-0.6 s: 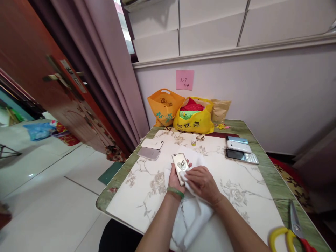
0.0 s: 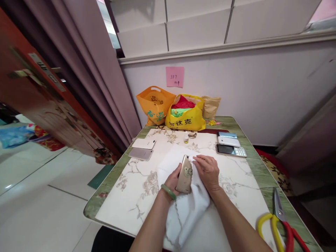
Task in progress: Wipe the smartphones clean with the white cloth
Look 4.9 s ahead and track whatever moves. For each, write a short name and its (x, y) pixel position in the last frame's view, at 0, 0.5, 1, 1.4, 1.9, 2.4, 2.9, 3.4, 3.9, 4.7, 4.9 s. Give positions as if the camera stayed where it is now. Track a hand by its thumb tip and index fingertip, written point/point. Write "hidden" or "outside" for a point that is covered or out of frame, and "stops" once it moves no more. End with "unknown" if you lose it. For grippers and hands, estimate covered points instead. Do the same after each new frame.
gold smartphone with ring holder: (185, 175) (183, 177) (176, 163) (175, 167) (175, 164) (186, 175) (189, 179) (185, 173) (181, 162) (186, 150) (185, 150)
white cloth: (188, 201) (187, 201) (184, 208) (186, 203) (184, 208) (188, 202) (188, 203) (190, 202) (191, 196) (195, 189) (196, 187)
left hand: (182, 163)/(190, 169) (181, 163)/(189, 170) (169, 162)/(182, 161) (167, 161)/(180, 160) (168, 161)/(181, 160) (179, 163)/(191, 170) (188, 168)/(190, 173) (184, 166)/(186, 169) (179, 158)/(181, 158) (184, 146)/(185, 150) (182, 147)/(184, 150)
right hand: (195, 161)/(193, 158) (193, 162)/(190, 158) (179, 178)/(173, 174) (186, 174)/(182, 171) (180, 178)/(175, 175) (197, 159)/(195, 156) (194, 159)/(192, 161) (194, 160)/(195, 169) (191, 164)/(195, 173) (197, 157)/(193, 163) (197, 156)/(193, 161)

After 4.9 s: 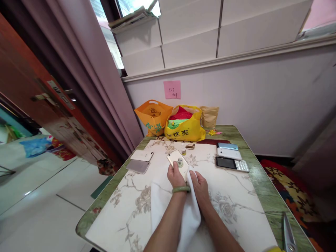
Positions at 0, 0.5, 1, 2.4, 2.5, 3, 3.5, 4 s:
gold smartphone with ring holder: (180, 165) (180, 180) (172, 175) (172, 171) (173, 171) (170, 169) (176, 189) (180, 178)
white cloth: (189, 209) (186, 213) (184, 213) (186, 218) (186, 218) (184, 219) (177, 219) (183, 219)
left hand: (176, 162)/(179, 164) (174, 175)/(178, 184) (167, 175)/(174, 182) (165, 166)/(172, 169) (164, 167)/(172, 169) (167, 167)/(170, 167) (170, 182)/(174, 188) (179, 172)/(180, 176)
right hand: (191, 172)/(188, 177) (196, 172)/(195, 180) (190, 175)/(187, 181) (184, 178)/(181, 181) (184, 178)/(181, 180) (184, 176)/(181, 176) (189, 173)/(186, 176) (185, 176)/(183, 180)

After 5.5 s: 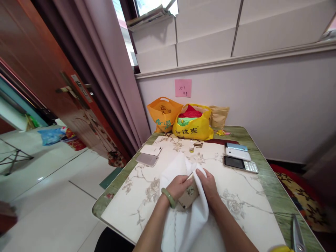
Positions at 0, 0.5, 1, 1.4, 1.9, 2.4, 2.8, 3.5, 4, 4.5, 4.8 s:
gold smartphone with ring holder: (189, 193) (194, 181) (193, 177) (191, 178) (194, 177) (195, 176) (187, 164) (187, 164) (186, 186) (187, 183) (184, 180)
white cloth: (190, 213) (191, 209) (192, 208) (191, 210) (194, 208) (195, 211) (195, 208) (192, 210) (186, 212) (194, 210) (195, 208)
left hand: (194, 180)/(193, 188) (196, 171)/(194, 179) (192, 169)/(190, 173) (194, 170)/(193, 172) (194, 168)/(193, 171) (195, 164)/(194, 172) (183, 153)/(183, 160) (184, 163)/(183, 164) (184, 184)/(189, 191) (180, 174)/(195, 180) (177, 175)/(189, 175)
right hand: (197, 170)/(195, 171) (204, 166)/(199, 168) (207, 166)/(199, 167) (201, 167)/(197, 168) (204, 168)/(201, 169) (201, 167)/(196, 171) (196, 169)/(193, 175) (193, 171)/(195, 165) (201, 169)/(200, 179) (212, 169)/(211, 165) (218, 171)/(225, 167)

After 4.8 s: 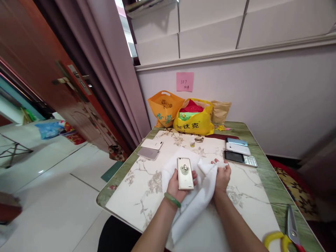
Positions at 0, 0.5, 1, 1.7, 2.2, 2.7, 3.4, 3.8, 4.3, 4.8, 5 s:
gold smartphone with ring holder: (185, 173) (182, 174) (183, 173) (183, 175) (181, 172) (184, 175) (191, 191) (191, 186) (189, 179) stops
white cloth: (195, 198) (190, 196) (184, 209) (182, 212) (178, 219) (183, 211) (187, 216) (189, 213) (190, 211) (186, 213) (186, 214)
left hand: (178, 168)/(190, 168) (177, 168)/(188, 166) (179, 169)/(188, 170) (182, 170)/(192, 170) (180, 171)/(193, 177) (181, 170)/(191, 169) (190, 175)/(201, 185) (188, 173)/(199, 181) (183, 172)/(193, 171) stops
right hand: (219, 164)/(225, 161) (200, 171)/(202, 159) (185, 195)/(183, 177) (189, 199)/(184, 183) (179, 207)/(175, 187) (188, 201)/(186, 183) (194, 169)/(194, 170) (200, 171)/(199, 172) (211, 170)/(209, 167) (194, 192)/(189, 178) (193, 194)/(189, 181)

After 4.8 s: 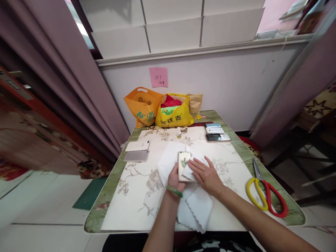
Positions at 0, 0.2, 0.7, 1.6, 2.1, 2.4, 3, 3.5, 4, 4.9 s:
gold smartphone with ring holder: (184, 167) (185, 167) (187, 169) (181, 164) (179, 165) (177, 158) (179, 166) stops
white cloth: (192, 194) (193, 195) (194, 193) (189, 201) (187, 203) (187, 203) (191, 197) stops
right hand: (194, 174)/(187, 165) (194, 176)/(187, 166) (193, 160)/(188, 152) (186, 182)/(180, 171) (186, 181)/(180, 171) (178, 169)/(176, 161) (189, 172)/(184, 164) (191, 178)/(184, 171) (189, 165)/(184, 158) (191, 171)/(187, 168)

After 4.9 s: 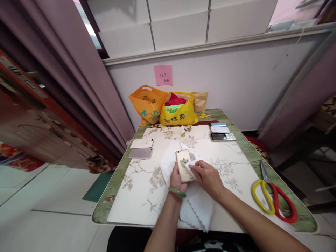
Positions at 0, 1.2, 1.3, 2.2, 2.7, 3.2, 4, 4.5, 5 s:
gold smartphone with ring holder: (184, 166) (188, 168) (187, 167) (176, 157) (180, 164) (178, 165) (181, 164) stops
white cloth: (194, 195) (196, 193) (195, 192) (191, 204) (190, 199) (191, 198) (192, 196) (194, 194) (194, 194)
left hand: (178, 161)/(186, 158) (181, 160)/(191, 161) (180, 160)/(188, 159) (176, 161)/(185, 156) (173, 162)/(182, 156) (171, 162)/(180, 156) (174, 162)/(182, 157) stops
right hand: (193, 169)/(189, 167) (192, 151)/(192, 151) (193, 154)/(192, 152) (179, 163)/(176, 157) (193, 177)/(185, 169) (194, 177)/(184, 168) (192, 168)/(185, 161) (192, 162)/(185, 156) (195, 165)/(189, 160)

